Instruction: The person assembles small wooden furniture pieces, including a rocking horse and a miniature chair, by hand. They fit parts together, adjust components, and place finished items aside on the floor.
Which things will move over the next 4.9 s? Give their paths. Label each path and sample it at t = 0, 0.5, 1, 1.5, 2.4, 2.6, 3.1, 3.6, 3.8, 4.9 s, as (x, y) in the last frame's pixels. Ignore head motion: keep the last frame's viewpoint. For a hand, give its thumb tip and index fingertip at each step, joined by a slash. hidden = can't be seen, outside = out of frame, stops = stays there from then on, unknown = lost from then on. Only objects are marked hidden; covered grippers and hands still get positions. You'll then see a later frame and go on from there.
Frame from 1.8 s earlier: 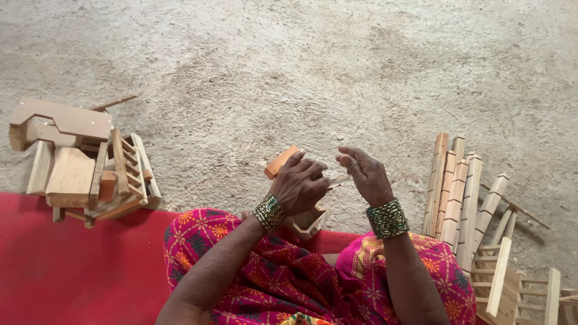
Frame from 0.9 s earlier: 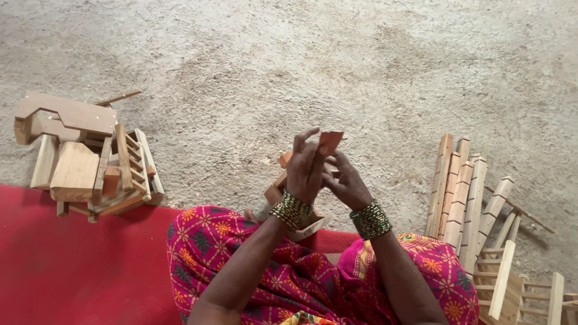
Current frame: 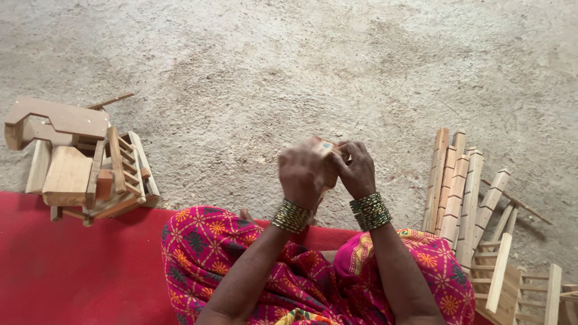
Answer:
wooden toy vehicle body: (320, 173) (314, 170) (314, 167) (316, 174) (317, 171) (317, 171) (313, 171) (310, 171) (308, 173) (306, 175)
reddish sandpaper piece: (314, 146) (312, 153) (310, 159) (308, 165) (321, 162) (322, 161) (323, 162) (312, 184) hidden hidden
left hand: (324, 156)/(318, 151) (330, 178)/(329, 165) (327, 177)/(327, 163) (300, 187)/(302, 172) (324, 173)/(313, 157) (323, 178)/(319, 155) (319, 171)/(321, 159) (312, 189)/(304, 171) (323, 174)/(324, 158) (314, 188)/(320, 171)
right hand: (330, 153)/(338, 156) (340, 153)/(330, 147) (332, 155)/(327, 149) (334, 152)/(331, 147) (334, 147)/(330, 144) (335, 147)/(333, 141) (334, 155)/(329, 147) (330, 155)/(330, 149) (331, 158)/(331, 149) (314, 153)/(313, 142)

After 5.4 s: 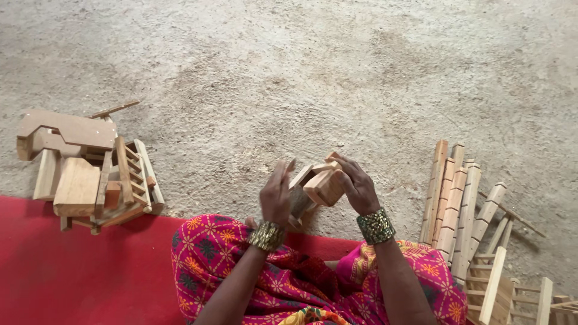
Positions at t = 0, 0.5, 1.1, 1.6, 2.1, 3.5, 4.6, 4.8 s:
wooden toy vehicle body: (314, 186) (319, 182) (326, 174) (326, 171) (327, 171) (330, 172) (338, 172) (331, 174)
reddish sandpaper piece: (291, 166) (315, 184) (338, 167) (327, 165) (318, 183) (288, 156) (289, 163) (287, 162)
left hand: (287, 176)/(284, 164) (316, 190)/(320, 174) (338, 177)/(336, 158) (321, 181)/(326, 160) (319, 185)/(318, 169) (284, 165)/(280, 148) (286, 165)/(289, 158) (278, 165)/(283, 160)
right hand: (340, 170)/(333, 158) (353, 169)/(347, 158) (375, 163)/(367, 154) (373, 162)/(366, 154) (375, 163)/(367, 155) (373, 164)/(369, 153) (390, 170)/(384, 161) (393, 174)/(384, 169)

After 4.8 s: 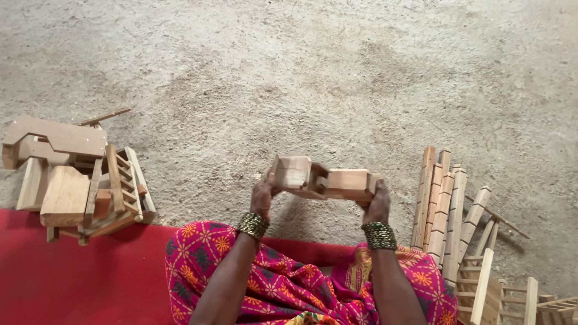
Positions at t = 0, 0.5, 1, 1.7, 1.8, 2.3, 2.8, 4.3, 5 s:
wooden toy vehicle body: (323, 181) (309, 184) (307, 183) (304, 182) (304, 182) (303, 182) (304, 183) (300, 184) (299, 184)
left hand: (270, 172)/(275, 167) (283, 175)/(278, 158) (301, 181)/(282, 157) (295, 163)/(271, 143) (296, 168)/(271, 147) (293, 160)/(270, 144) (298, 171)/(276, 151) (282, 169)/(259, 155) (278, 173)/(254, 160)
right hand: (383, 180)/(375, 175) (358, 177)/(344, 175) (356, 176)/(341, 174) (353, 176)/(342, 174) (355, 178)/(342, 175) (353, 176)/(341, 176) stops

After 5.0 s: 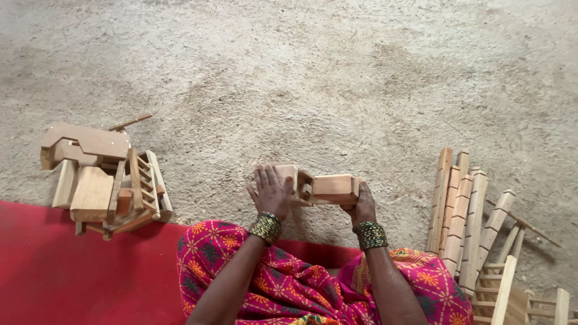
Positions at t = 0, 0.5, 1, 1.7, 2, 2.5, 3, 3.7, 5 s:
wooden toy vehicle body: (312, 187) (313, 187) (314, 186) (310, 186) (309, 185) (306, 186) (306, 186) (299, 187) (305, 193)
left hand: (291, 176)/(268, 164) (292, 170)/(270, 157) (305, 179)/(281, 157) (301, 185)/(294, 165) (354, 195)/(336, 169) (353, 192)/(333, 164) (337, 189)/(321, 167) (310, 167)/(309, 158) (347, 214)/(321, 174)
right hand: (364, 180)/(354, 176) (365, 180)/(355, 176) (365, 181)/(354, 177) (363, 180)/(351, 176) (361, 180)/(351, 174) (359, 180)/(347, 177) (360, 181)/(349, 176) (328, 195)/(335, 170) (328, 202)/(339, 176)

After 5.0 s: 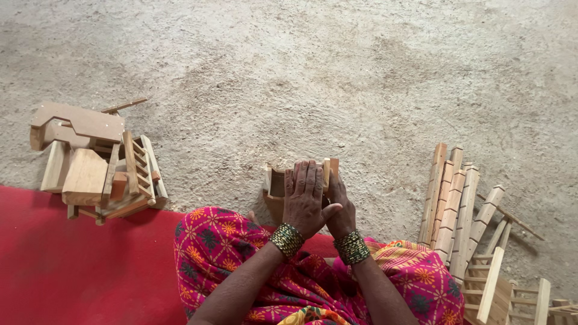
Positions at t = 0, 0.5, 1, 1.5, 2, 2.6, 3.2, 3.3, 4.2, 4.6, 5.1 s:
left hand: (342, 206)/(317, 166) (342, 186)/(317, 153) (343, 175)/(317, 149) (337, 190)/(317, 166) (337, 188)/(317, 159) (338, 204)/(317, 164) (334, 174)/(316, 165) (332, 177)/(316, 162) (313, 179)/(308, 159) (312, 177)/(315, 158) (319, 189)/(314, 165)

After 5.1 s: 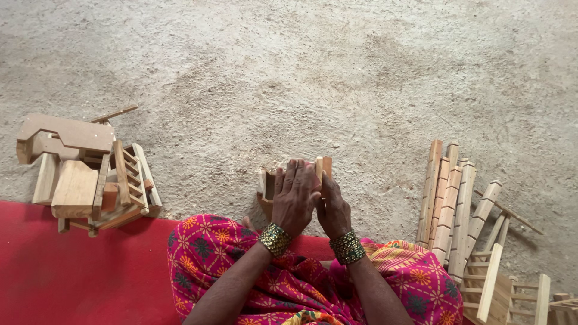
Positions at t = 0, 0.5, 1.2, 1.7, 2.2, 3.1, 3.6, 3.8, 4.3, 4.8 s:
wooden toy vehicle body: (294, 183) (295, 183) (295, 184) (294, 184) (294, 184) (295, 183) (295, 179) (295, 171) stops
left hand: (315, 191)/(309, 167) (324, 194)/(306, 165) (332, 197)/(311, 171) (331, 194)/(307, 167) (332, 198)/(313, 162) (336, 196)/(311, 159) (332, 186)/(312, 151) (333, 164)/(314, 134) (321, 163)/(317, 135) (309, 161)/(316, 141)
right hand: (315, 193)/(327, 171) (317, 193)/(326, 171) (314, 193)/(326, 171) (318, 193)/(325, 172) (318, 193)/(325, 172) (318, 194)/(327, 172) (320, 178)/(324, 157) (323, 166)/(326, 144) (320, 170)/(325, 138) (317, 169)/(326, 138)

